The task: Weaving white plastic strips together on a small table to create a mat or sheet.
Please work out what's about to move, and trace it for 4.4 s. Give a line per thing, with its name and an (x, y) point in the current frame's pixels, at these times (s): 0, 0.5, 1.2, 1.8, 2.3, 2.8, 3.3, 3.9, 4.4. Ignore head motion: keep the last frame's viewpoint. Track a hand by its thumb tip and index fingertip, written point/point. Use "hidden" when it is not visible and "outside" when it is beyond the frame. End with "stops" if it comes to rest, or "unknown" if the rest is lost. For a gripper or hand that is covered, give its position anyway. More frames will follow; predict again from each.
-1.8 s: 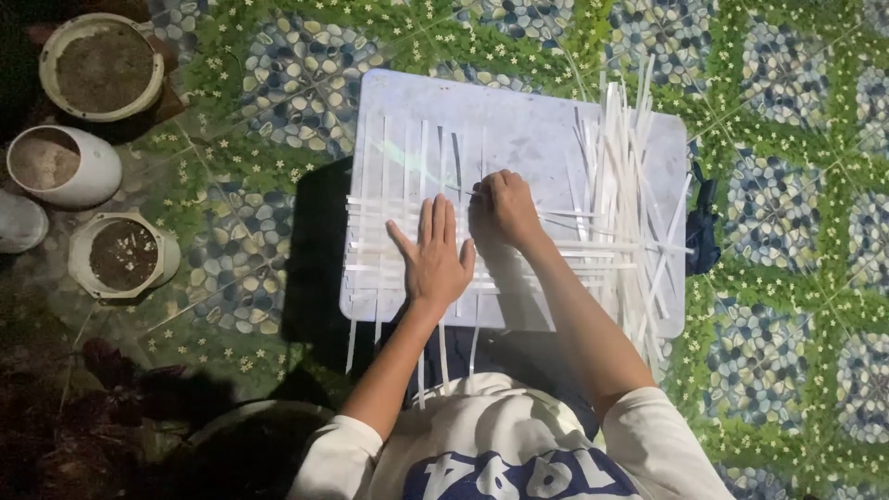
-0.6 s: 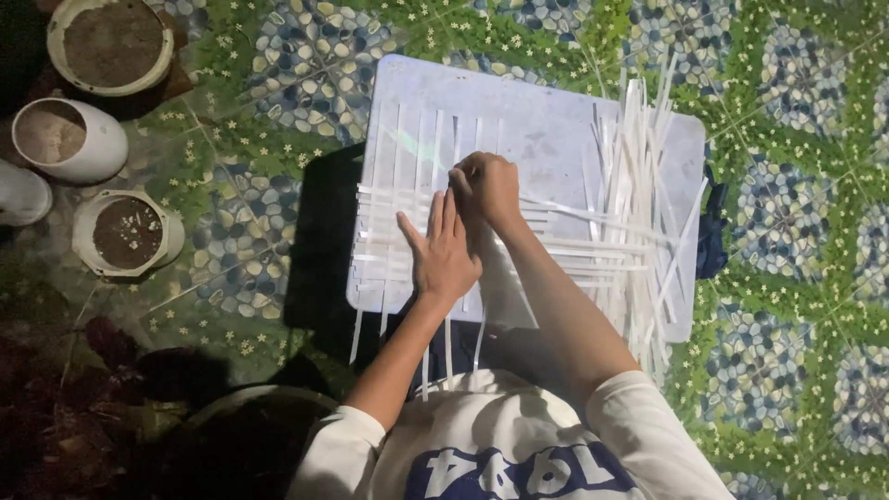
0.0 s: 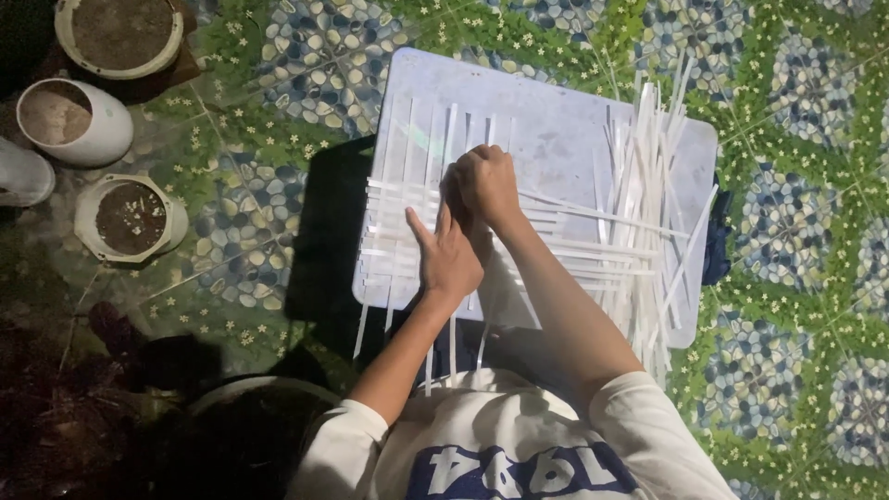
white plastic strip: (572, 208) (569, 208) (565, 197) (549, 193) (536, 184) (522, 184) (515, 184) (519, 171) (505, 169)
left hand: (462, 252)/(458, 228) (462, 249)/(458, 247) (460, 249)/(449, 244) (450, 247)/(433, 234) (450, 243)/(435, 218) (412, 235)/(423, 206) (458, 229)/(447, 214) (406, 208)/(384, 162) (401, 210)/(374, 162)
right hand: (461, 170)/(461, 169) (454, 188)/(451, 151) (447, 183)/(450, 168) (427, 171)/(422, 166) (416, 170)/(439, 154) (425, 185)/(417, 151) (403, 174)/(403, 166) (404, 164)/(398, 156) (397, 161)/(391, 152)

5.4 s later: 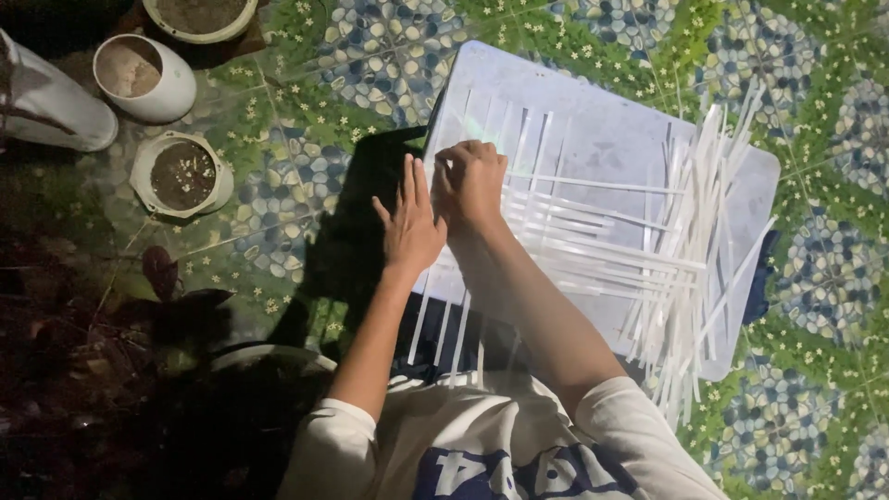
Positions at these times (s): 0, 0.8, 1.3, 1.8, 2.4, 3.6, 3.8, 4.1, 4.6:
white plastic strip: (556, 179) (555, 198) (558, 198) (555, 212) (554, 214) (544, 204) stops
left hand: (438, 218)/(418, 163) (441, 211)/(426, 158) (443, 210)/(425, 162) (443, 209)/(424, 168) (443, 209)/(417, 167) (536, 253)/(540, 213) (538, 251)/(542, 210) (536, 247)/(542, 208) (530, 246)/(539, 207)
right hand: (441, 168)/(440, 163) (443, 166)/(446, 165) (481, 180)/(480, 170) (507, 206)/(504, 192) (506, 207)/(504, 194) (535, 278)/(552, 245) (530, 278)/(548, 244) (530, 273)/(554, 237) (582, 241)/(621, 207)

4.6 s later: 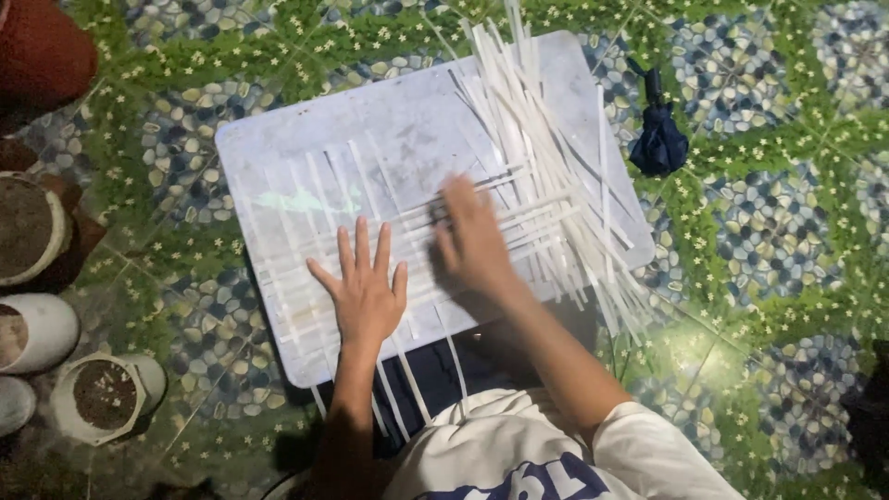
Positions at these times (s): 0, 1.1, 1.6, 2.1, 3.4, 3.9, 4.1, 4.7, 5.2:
white plastic strip: hidden (668, 127) (606, 176) (519, 186) (498, 183) (475, 187) (472, 188) (470, 184) (465, 183)
right hand: (439, 231)/(447, 182) (663, 130)/(659, 130) (605, 174)/(600, 169) (497, 186)/(489, 182) (423, 195)/(411, 189) (413, 199)/(403, 190) (406, 197)/(397, 181) (378, 195)/(388, 191) (372, 188)/(383, 186)

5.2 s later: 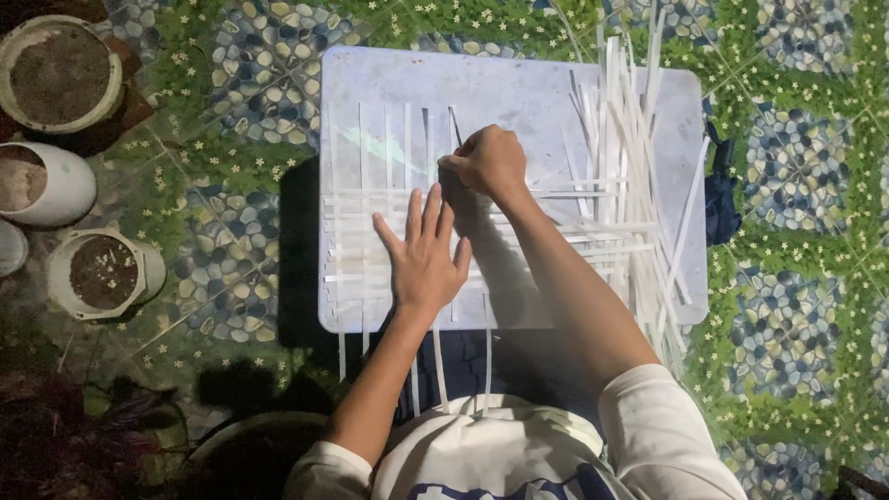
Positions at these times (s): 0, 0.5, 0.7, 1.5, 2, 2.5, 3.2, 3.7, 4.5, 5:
white plastic strip: (545, 185) (532, 184) (523, 178) (511, 176) (499, 172) (493, 171) (484, 177) (483, 181) (448, 176) (442, 178)
left hand: (465, 239)/(449, 208) (459, 249)/(447, 224) (458, 253)/(446, 230) (453, 261)/(440, 243) (437, 260)/(434, 244) (437, 256)/(437, 251) (437, 256)/(430, 249) (443, 267)/(432, 244) (439, 263)/(419, 240) (437, 256)/(435, 218)
right hand: (452, 160)/(462, 162) (451, 159)/(451, 160) (443, 161)/(443, 156) (417, 171)/(419, 172) (401, 174)/(426, 167) (405, 173)/(400, 173) (394, 179)/(386, 172) (392, 172)/(391, 167) (354, 183)/(347, 178) (363, 178)/(352, 172)

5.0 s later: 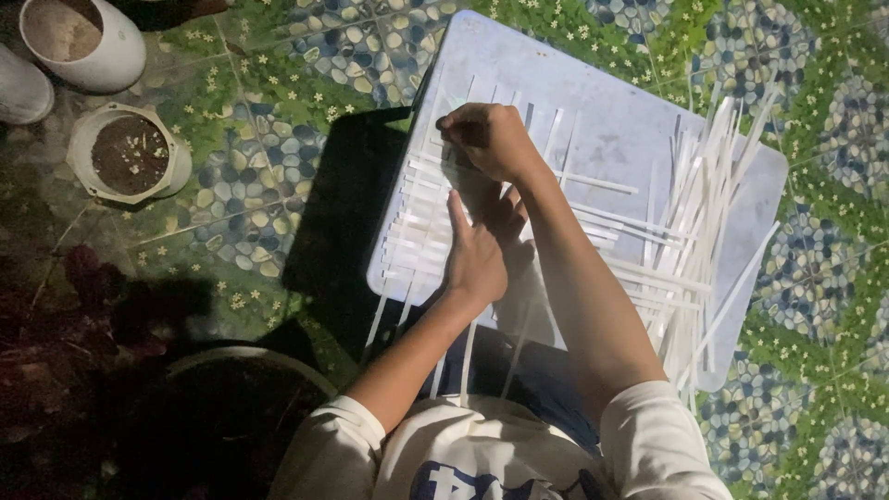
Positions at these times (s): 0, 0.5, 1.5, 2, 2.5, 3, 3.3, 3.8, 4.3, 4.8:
white plastic strip: (535, 168) (532, 167) (523, 161) (527, 186) (528, 189) (523, 185) stops
left hand: (499, 244)/(506, 205) (495, 245)/(496, 222) (513, 247)/(472, 199) (517, 246)/(495, 196) (511, 251)/(512, 201) (514, 227)/(511, 181) (477, 197)/(477, 153) (482, 196)/(467, 150) stops
right hand: (454, 140)/(445, 130) (463, 138)/(454, 125) (451, 149)/(445, 137) (450, 157)/(439, 151) (452, 165)/(439, 155) (523, 188)/(522, 168) (520, 181)/(519, 173) (524, 179)/(521, 171) (511, 210)/(535, 175) (513, 212)/(541, 176)

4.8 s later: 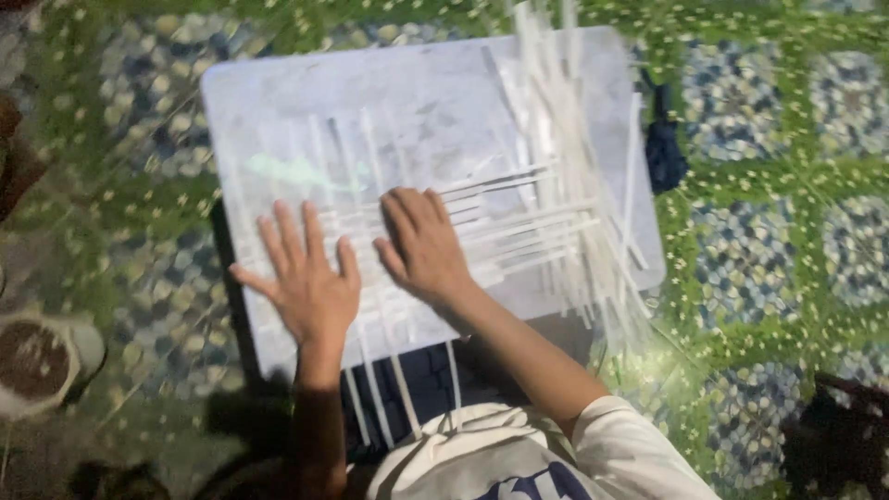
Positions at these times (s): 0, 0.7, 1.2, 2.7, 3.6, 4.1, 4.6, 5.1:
white plastic strip: (632, 171) (631, 176) (635, 175) (525, 177) (474, 169) (470, 174) (459, 172) (447, 175)
right hand: (377, 242)/(387, 195) (632, 175)/(639, 167) (637, 170)/(641, 166) (437, 176)/(434, 170) (418, 176)/(407, 175) (408, 175)/(401, 173) (397, 180)/(397, 172) (356, 179)/(373, 170)

